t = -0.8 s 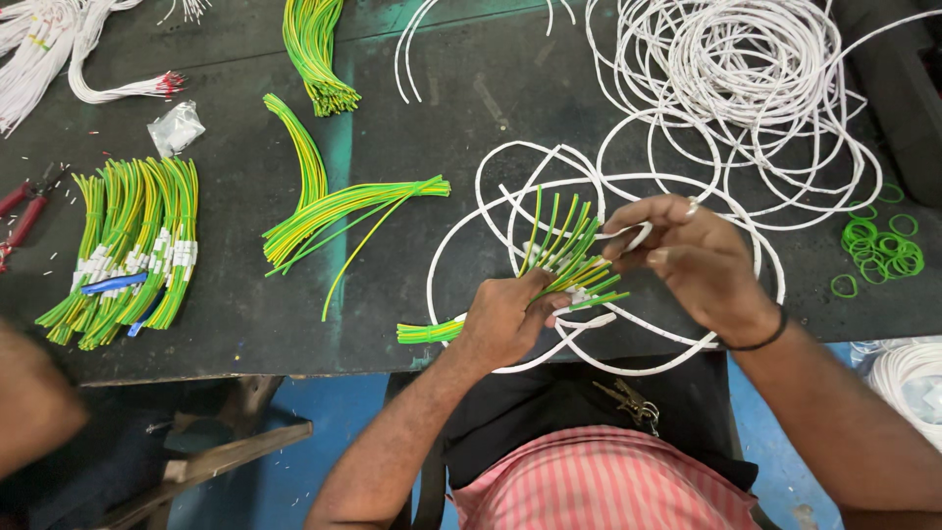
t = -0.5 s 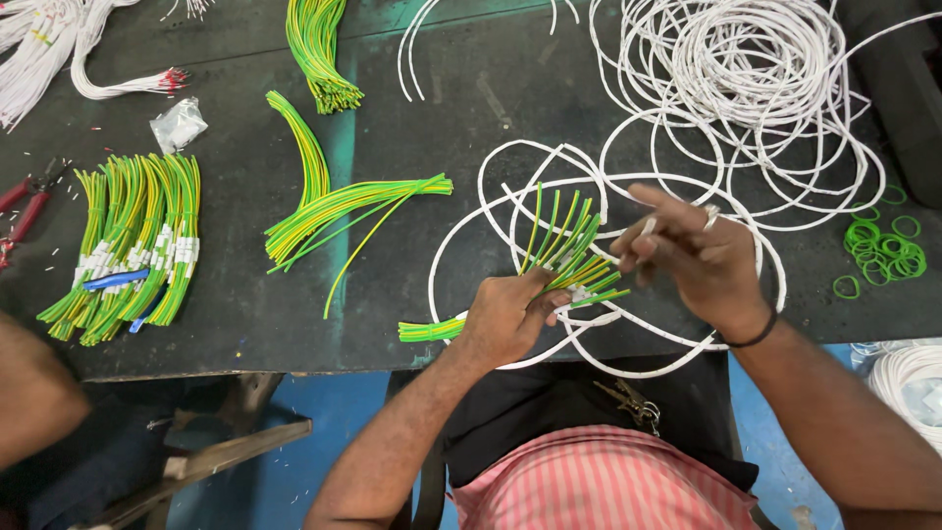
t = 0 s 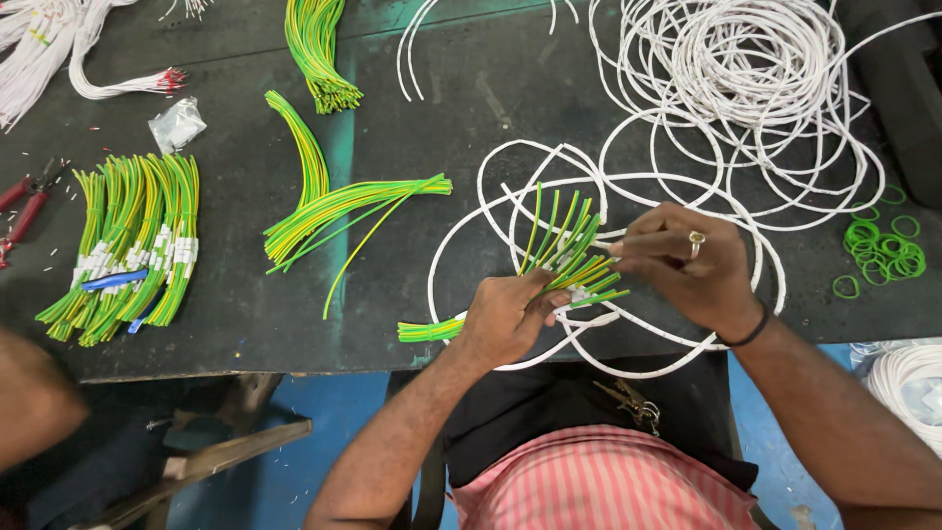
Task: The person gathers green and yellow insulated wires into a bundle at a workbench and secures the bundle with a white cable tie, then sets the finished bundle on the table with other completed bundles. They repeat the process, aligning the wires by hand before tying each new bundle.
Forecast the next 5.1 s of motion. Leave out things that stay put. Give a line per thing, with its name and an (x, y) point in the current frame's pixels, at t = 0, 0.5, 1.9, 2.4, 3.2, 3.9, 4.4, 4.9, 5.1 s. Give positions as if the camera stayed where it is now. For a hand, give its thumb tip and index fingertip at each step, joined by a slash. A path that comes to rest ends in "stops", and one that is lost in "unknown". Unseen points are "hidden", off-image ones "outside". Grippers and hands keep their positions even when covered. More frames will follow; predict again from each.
short white sleeve strip: (621, 258) (664, 261) hidden (651, 270) (644, 257) (639, 247) (666, 258) (648, 263) (650, 261)
right hand: (620, 264)/(617, 248) (613, 277)/(610, 254) (624, 262)/(610, 255) (603, 287)/(596, 264) (607, 279)/(590, 276) (637, 251)/(638, 239) (621, 263)/(616, 251) (621, 273)/(625, 258) (619, 273)/(627, 260)

